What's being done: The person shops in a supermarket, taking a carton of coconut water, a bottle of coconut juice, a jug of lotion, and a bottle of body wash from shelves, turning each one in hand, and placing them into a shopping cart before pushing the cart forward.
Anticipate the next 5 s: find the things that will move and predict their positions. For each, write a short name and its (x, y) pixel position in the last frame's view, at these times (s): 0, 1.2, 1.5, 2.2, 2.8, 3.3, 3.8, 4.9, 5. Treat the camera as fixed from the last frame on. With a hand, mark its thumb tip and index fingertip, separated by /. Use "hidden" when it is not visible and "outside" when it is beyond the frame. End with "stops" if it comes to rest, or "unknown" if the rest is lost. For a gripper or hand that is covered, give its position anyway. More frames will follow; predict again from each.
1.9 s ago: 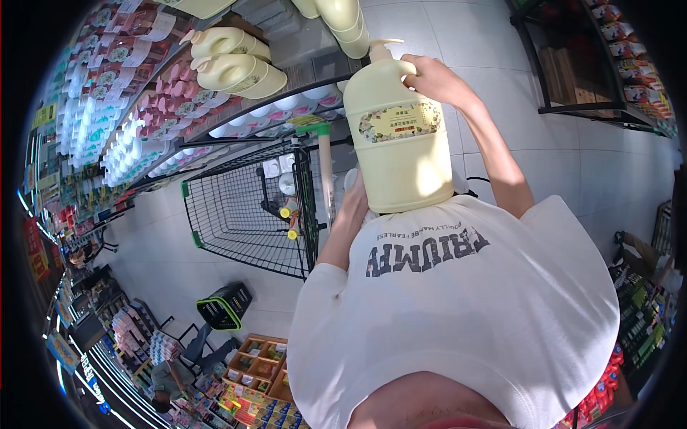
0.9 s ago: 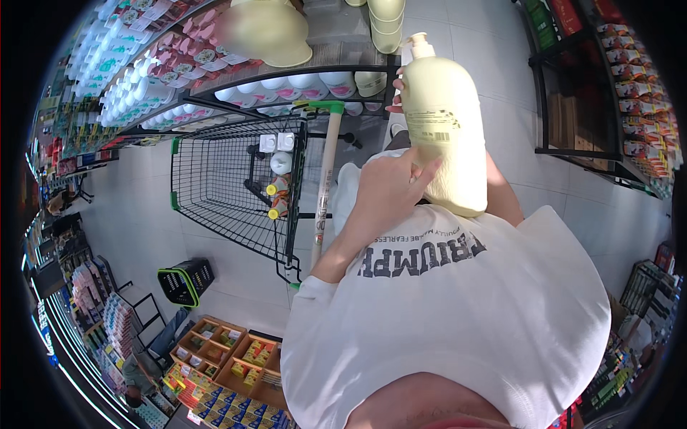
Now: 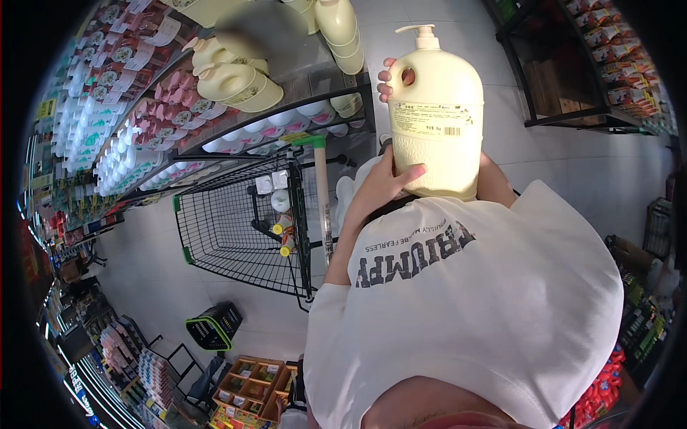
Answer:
pale yellow lotion jug with pump: (435, 121) (465, 88) (475, 67) (422, 116) (432, 113) (410, 79) (286, 296) (273, 238) (256, 234)
left hand: (423, 167)/(407, 148) (440, 169)/(399, 70) (455, 137)/(413, 47) (439, 147)/(377, 73) (445, 164)/(376, 69) (384, 146)/(351, 113) (282, 299)/(264, 282) (264, 250)/(273, 242) (264, 251)/(267, 252)
right hand: (435, 63)/(387, 61) (460, 4)/outside (461, 46)/(429, 35) (440, 115)/(431, 124) (450, 94)/(438, 98) (477, 46)/(470, 10) (309, 284)/(276, 264) (277, 267)/(272, 243) (272, 258)/(266, 228)

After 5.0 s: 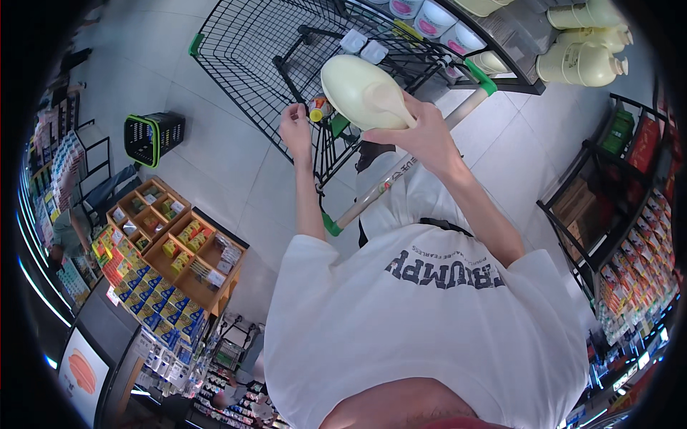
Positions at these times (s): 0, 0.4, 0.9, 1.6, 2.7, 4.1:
pale yellow lotion jug with pump: (365, 93) (415, 115) (388, 140) (395, 133) (293, 105) (297, 107)
black shopping cart with green trim: (306, 73) (306, 73) (306, 73) (306, 73) (306, 73) (304, 55)
amber drink bottle with yellow cap: (319, 110) (320, 107) (306, 96) (324, 67) hidden (316, 63)
left hand: (301, 102)/(296, 104) (327, 109)/(318, 114) (305, 94)/(302, 96) (329, 67)/(304, 60) (296, 102)/(299, 98) (313, 101)/(306, 105)
right hand: (368, 138)/(375, 96) (418, 157)/(426, 127) (424, 177)/(430, 139) (422, 167)/(430, 129) (429, 100)/(434, 91) (411, 115)/(416, 116)

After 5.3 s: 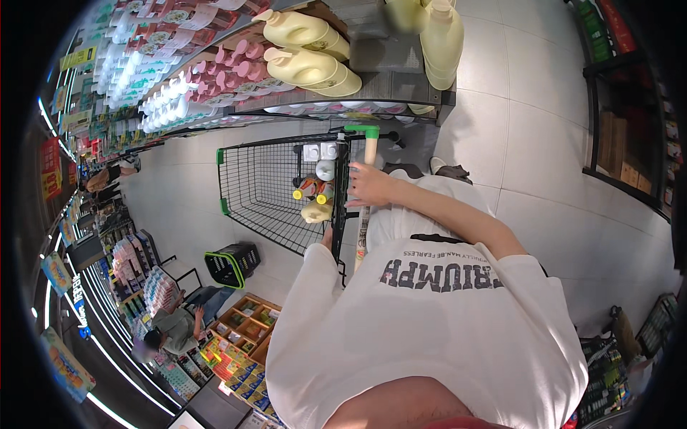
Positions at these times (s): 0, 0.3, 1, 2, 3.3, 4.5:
pink body wash pump bottle: hidden hidden (270, 78) (270, 78) (273, 71) (292, 96)
black shopping cart with green trim: (288, 191) (278, 190) (248, 184) (210, 188) (196, 163) (194, 163)
left hand: (326, 226)/(328, 231) (328, 225)/(333, 232) (301, 212)/(305, 220) (235, 199)/(241, 199) (248, 144)/(250, 151) (288, 108)/(277, 81)
right hand: (348, 207)/(358, 193) (339, 206)/(332, 189) (297, 194)/(282, 185) (247, 186)/(243, 178) (260, 83)/(260, 55) (284, 109)/(271, 80)

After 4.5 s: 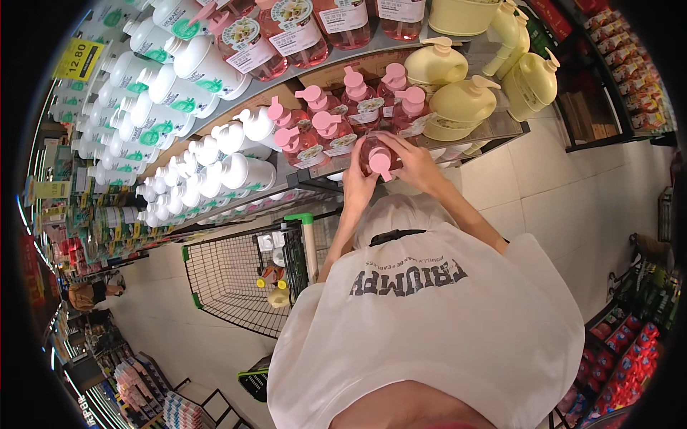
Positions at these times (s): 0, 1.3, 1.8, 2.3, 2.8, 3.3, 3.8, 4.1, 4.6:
pink body wash pump bottle: (379, 156) (413, 179) (411, 181) (414, 191) (396, 171) (393, 176) (390, 162) (394, 168) (382, 183)
left hand: (378, 170)/(361, 137) (410, 247)/(409, 204) (407, 251)/(410, 206) (409, 256)/(419, 217) (371, 229)/(411, 194) (344, 198)/(404, 187) (365, 207)/(330, 155) (388, 204)/(320, 157) (400, 224)/(326, 170)
right hand: (391, 170)/(380, 132) (421, 151)/(412, 141) (450, 144)/(409, 137) (465, 159)/(376, 147) (389, 147)/(398, 115) (399, 147)/(392, 133) (434, 146)/(422, 130) (449, 150)/(428, 136) (435, 149)/(401, 149)

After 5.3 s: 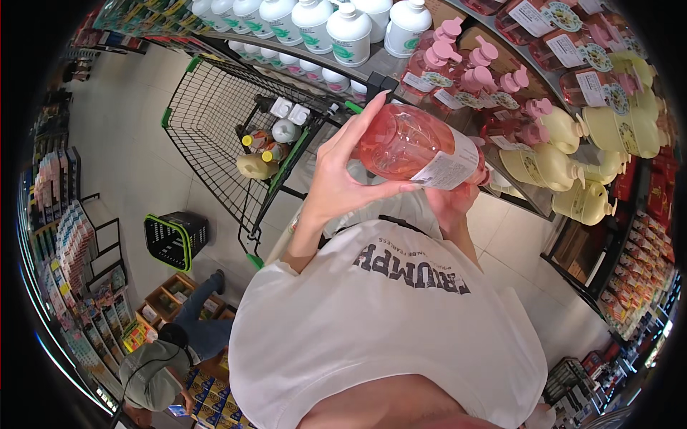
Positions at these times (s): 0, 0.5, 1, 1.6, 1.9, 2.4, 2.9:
pink body wash pump bottle: (416, 148) (309, 166) (206, 205) (243, 106) (273, 105) (277, 106) (267, 103)
black shopping cart with green trim: (238, 139) (238, 139) (238, 139) (240, 130) (258, 127) (253, 123) (240, 131)
left hand: (415, 191)/(385, 98) (312, 203)/(276, 157) (240, 197)/(196, 192) (252, 104)/(230, 101) (265, 102)/(252, 110) (285, 103)/(281, 103) (261, 126)/(257, 124)
right hand: (456, 178)/(449, 141) (319, 184)/(322, 156) (234, 219)/(231, 178) (304, 161)/(314, 142) (302, 171)/(313, 152) (307, 172)/(317, 151) (306, 177)/(310, 152)

